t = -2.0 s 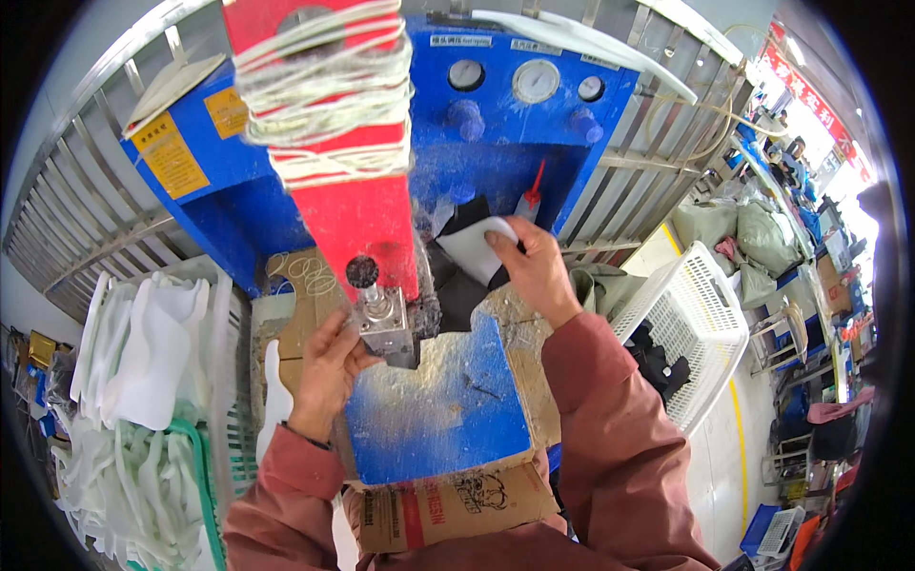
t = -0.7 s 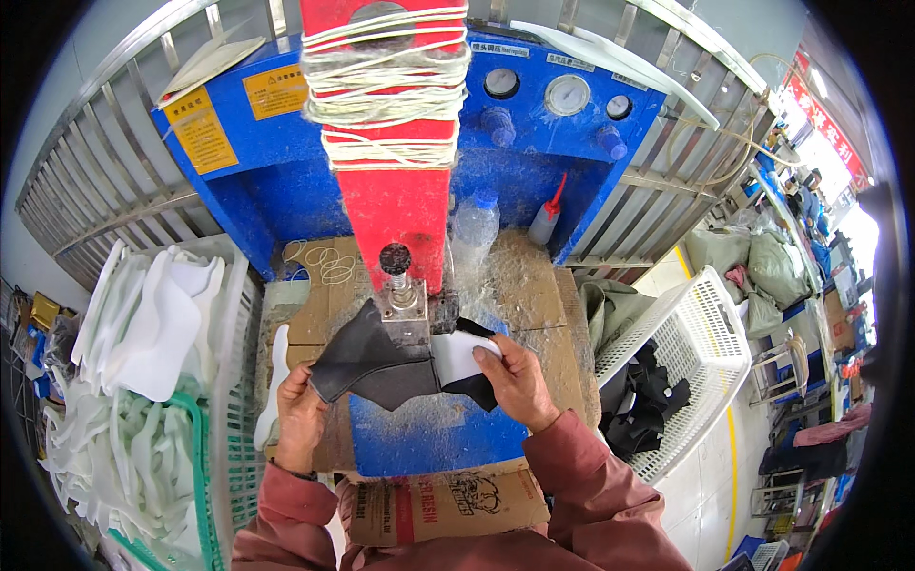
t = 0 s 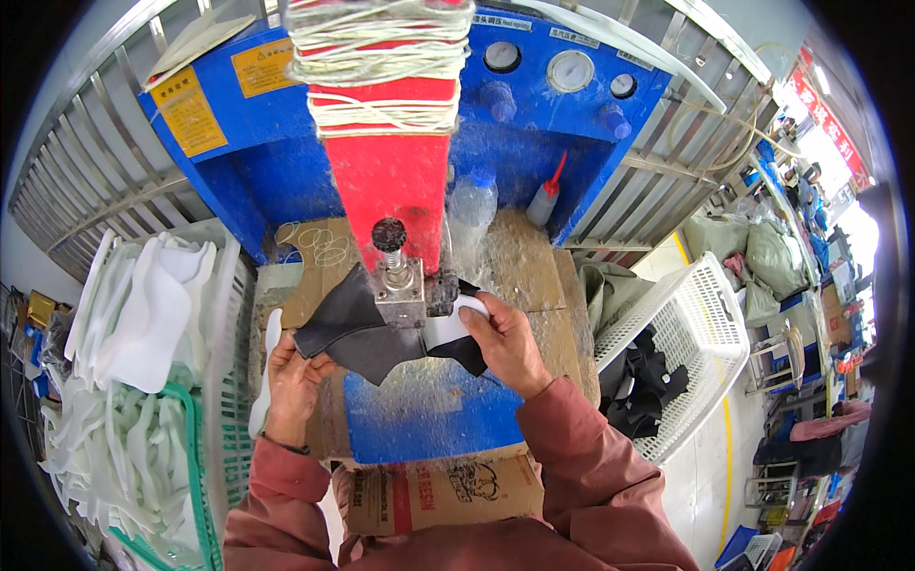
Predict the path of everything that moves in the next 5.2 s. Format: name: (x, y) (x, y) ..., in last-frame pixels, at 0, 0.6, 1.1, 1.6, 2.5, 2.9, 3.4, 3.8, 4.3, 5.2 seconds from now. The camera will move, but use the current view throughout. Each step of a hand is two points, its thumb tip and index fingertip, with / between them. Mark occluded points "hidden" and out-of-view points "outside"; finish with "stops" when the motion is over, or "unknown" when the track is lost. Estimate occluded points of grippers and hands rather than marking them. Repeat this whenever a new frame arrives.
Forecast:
black shoe upper with white patch: (393, 340) (397, 342) (403, 365) (405, 336) (435, 302) (455, 294) (467, 314) (466, 309) (482, 318) (493, 342)
left hand: (306, 341)/(310, 333) (311, 340)/(316, 329) (316, 382)/(321, 371) (317, 339)/(324, 326) (347, 288)/(350, 291) (367, 268)/(374, 266) (367, 271)/(380, 271) (372, 266)/(386, 269) (390, 294)/(406, 294) (406, 335)/(419, 336)
right hand: (465, 313)/(458, 316) (468, 322)/(462, 325) (473, 360)/(467, 361) (476, 317)/(466, 317) (505, 297)/(494, 287) (524, 290)/(510, 281) (517, 308)/(504, 302) (518, 307)/(506, 302) (529, 335)/(518, 326) (536, 362)/(523, 353)

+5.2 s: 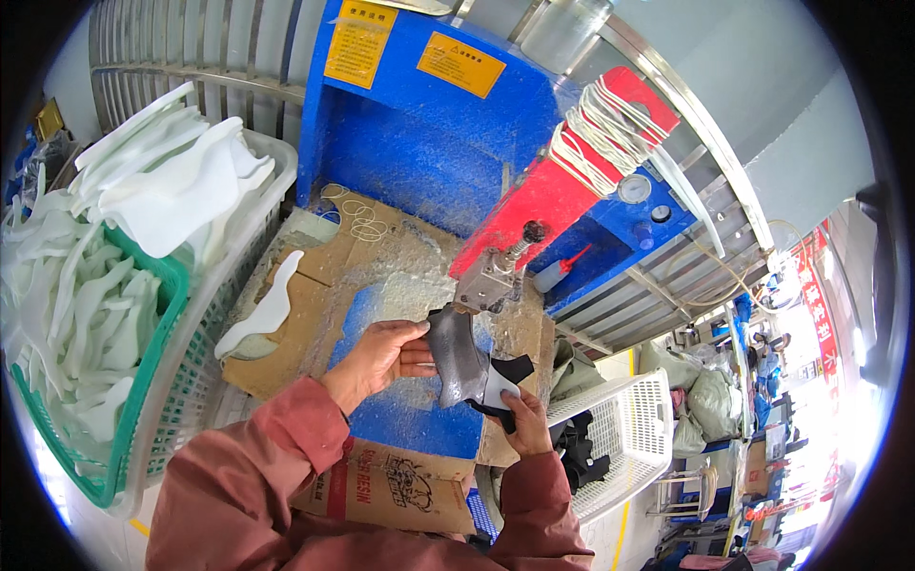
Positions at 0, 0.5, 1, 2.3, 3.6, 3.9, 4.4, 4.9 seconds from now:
black shoe upper with white patch: (469, 368) (449, 374) (429, 387) (481, 555) hidden hidden hidden hidden
black shoe upper with white patch: hidden hidden hidden hidden (483, 441) (464, 442) (460, 398) (450, 356)
left hand: (425, 324)/(431, 331) (402, 338)/(409, 344) (387, 353)/(393, 358) (466, 467)/(467, 467) (442, 416)/(455, 413) (434, 443)/(447, 430) (417, 396)/(422, 381) (397, 383)/(406, 366)
right hand: (507, 395)/(498, 384) (499, 398)/(490, 387) (492, 408)/(482, 406) (557, 547)/(559, 544) (538, 456)/(538, 443) (515, 447)/(512, 435) (518, 377)/(510, 373) (492, 315)/(485, 309)

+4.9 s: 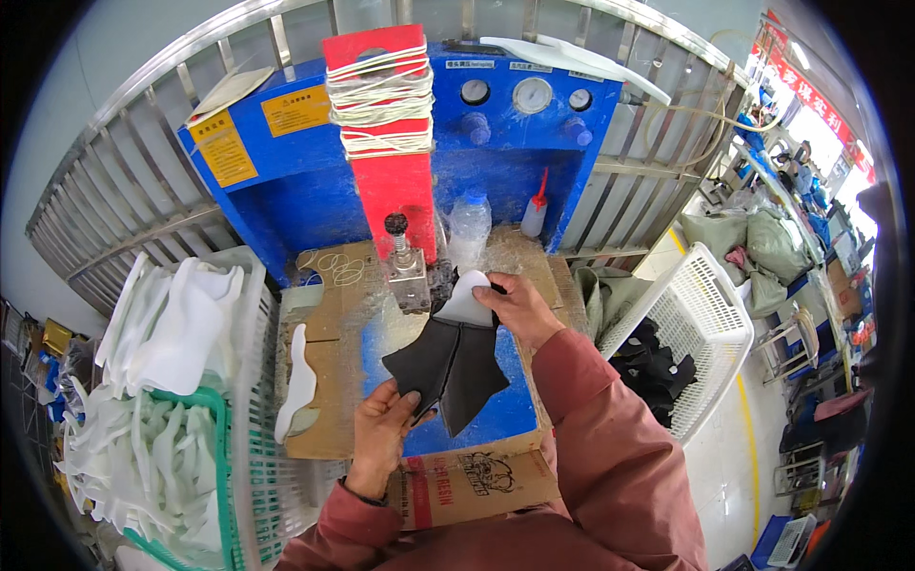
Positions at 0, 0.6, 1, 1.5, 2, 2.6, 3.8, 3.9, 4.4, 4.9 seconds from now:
black shoe upper with white patch: (453, 350) (445, 344) (458, 333) (466, 328) (462, 331) (463, 311) (471, 280) (467, 287) (426, 332) (416, 353)
left hand: (415, 397)/(416, 379) (403, 391)/(404, 366) (414, 382)/(417, 356) (426, 373)/(430, 351) (420, 371)/(425, 357) (409, 338)/(418, 320) (386, 299)/(399, 281) (383, 303)/(394, 285) (377, 371)/(380, 352) (345, 359)/(347, 348)
right hand: (475, 292)/(470, 289) (468, 275)/(466, 273) (483, 268)/(479, 270) (500, 266)/(496, 270) (504, 268)/(499, 268) (512, 254)/(508, 253) (508, 247)/(501, 246) (503, 253)/(497, 256) (483, 295)/(475, 295) (484, 339)/(474, 336)

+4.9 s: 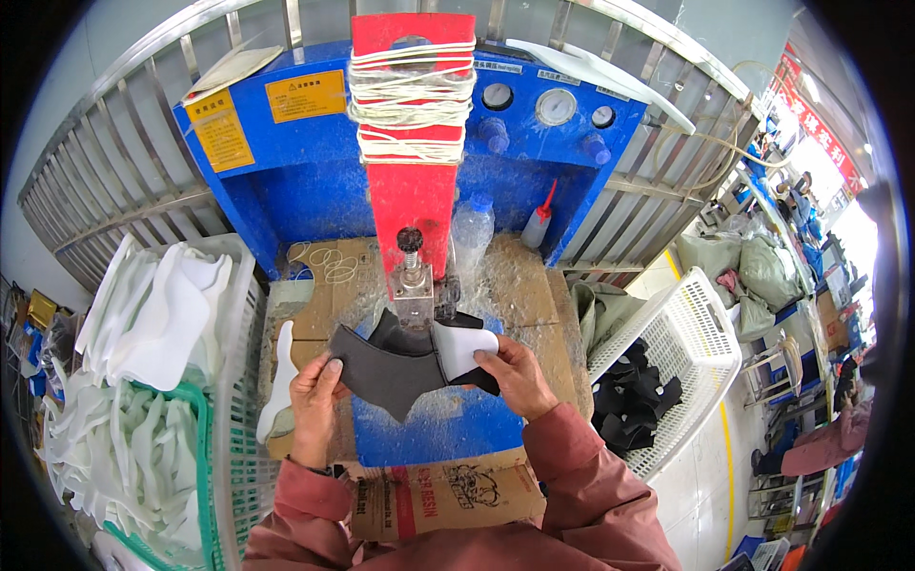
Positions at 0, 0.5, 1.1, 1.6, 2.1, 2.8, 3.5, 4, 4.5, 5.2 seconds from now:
black shoe upper with white patch: (409, 363) (407, 357) (394, 330) (401, 321) (443, 317) (455, 321) (474, 343) (483, 368) (461, 385) (677, 498)
left hand: (335, 364)/(337, 352) (320, 355)/(325, 345) (323, 306)/(329, 298) (334, 294)/(341, 287) (369, 275)/(380, 269) (379, 273)/(392, 270) (401, 318)/(415, 308) (410, 349)/(425, 338) (365, 377)/(369, 359) (451, 438)/(454, 415)
right hand: (480, 353)/(470, 349) (472, 351)/(465, 345) (469, 322)/(457, 311) (479, 322)/(466, 309) (513, 319)/(502, 309) (519, 322)/(506, 315) (536, 357)/(529, 350) (542, 379)/(532, 372) (520, 397)/(510, 389) (673, 531)/(674, 527)

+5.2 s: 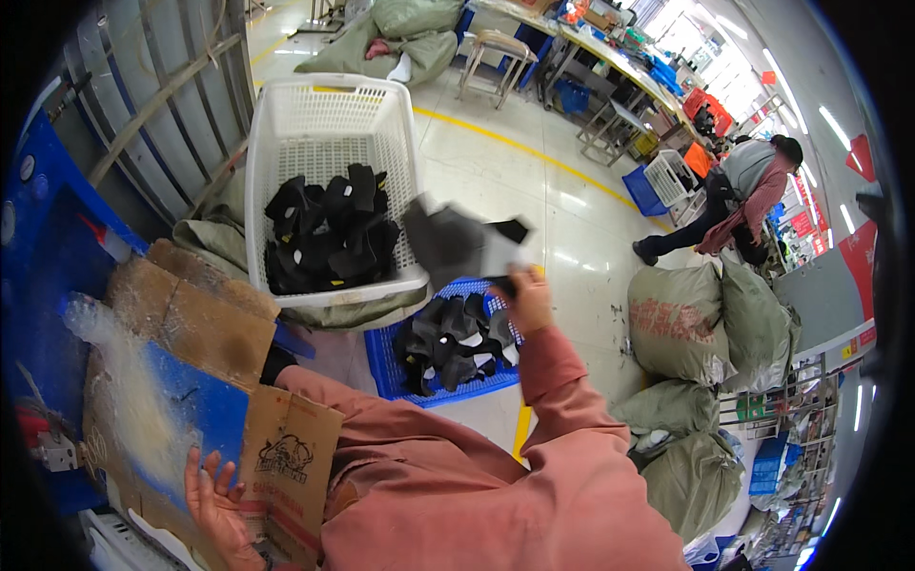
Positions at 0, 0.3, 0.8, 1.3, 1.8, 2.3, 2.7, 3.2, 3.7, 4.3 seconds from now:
black shoe upper with white patch: (463, 247) (505, 287) hidden hidden hidden hidden hidden hidden hidden hidden
black shoe upper with white patch: hidden hidden (370, 242) (312, 249) (207, 396) (188, 442) (166, 424) (150, 437) (134, 437) (128, 418)
left hand: (199, 470)/(191, 447) (212, 455)/(206, 434) (224, 452)/(221, 436) (261, 392)/(268, 373) (226, 427)/(222, 416) (221, 472)/(198, 452) (229, 486)/(225, 466) (185, 490)/(175, 480) (165, 498)/(159, 487) (156, 483)/(149, 468)
right hand: (502, 274)/(501, 267) (530, 312)/(529, 310) (371, 257)/(385, 247) (340, 276)/(331, 268) (241, 398)/(212, 343) (185, 404)/(175, 395) (150, 372)/(149, 369) (120, 380)/(126, 374) (99, 389)/(102, 375) (93, 363)/(95, 359)

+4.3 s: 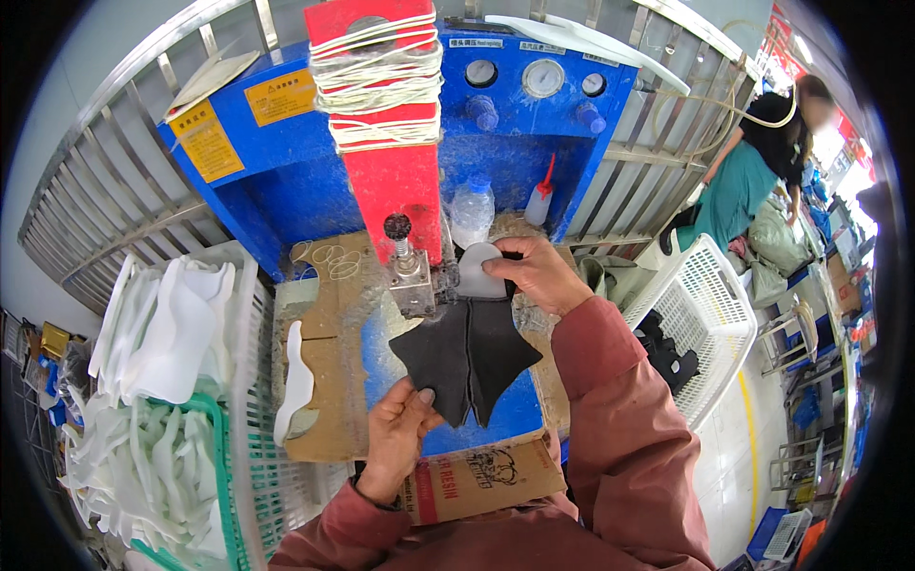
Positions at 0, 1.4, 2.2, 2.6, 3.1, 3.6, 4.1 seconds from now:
black shoe upper with white patch: (467, 335) (475, 320) (468, 314) (473, 289) (474, 270) (451, 291) (425, 341)
left hand: (427, 393)/(434, 378) (434, 377)/(443, 360) (414, 356)/(427, 341) (402, 323)/(416, 315) (386, 298)/(404, 289) (371, 353)/(371, 333) (357, 368)/(357, 361)
right hand: (487, 269)/(482, 264) (505, 259)/(500, 253) (514, 255)/(507, 250) (517, 235)/(512, 230) (512, 227)/(510, 227) (500, 259)/(492, 256) (488, 313)/(482, 306)

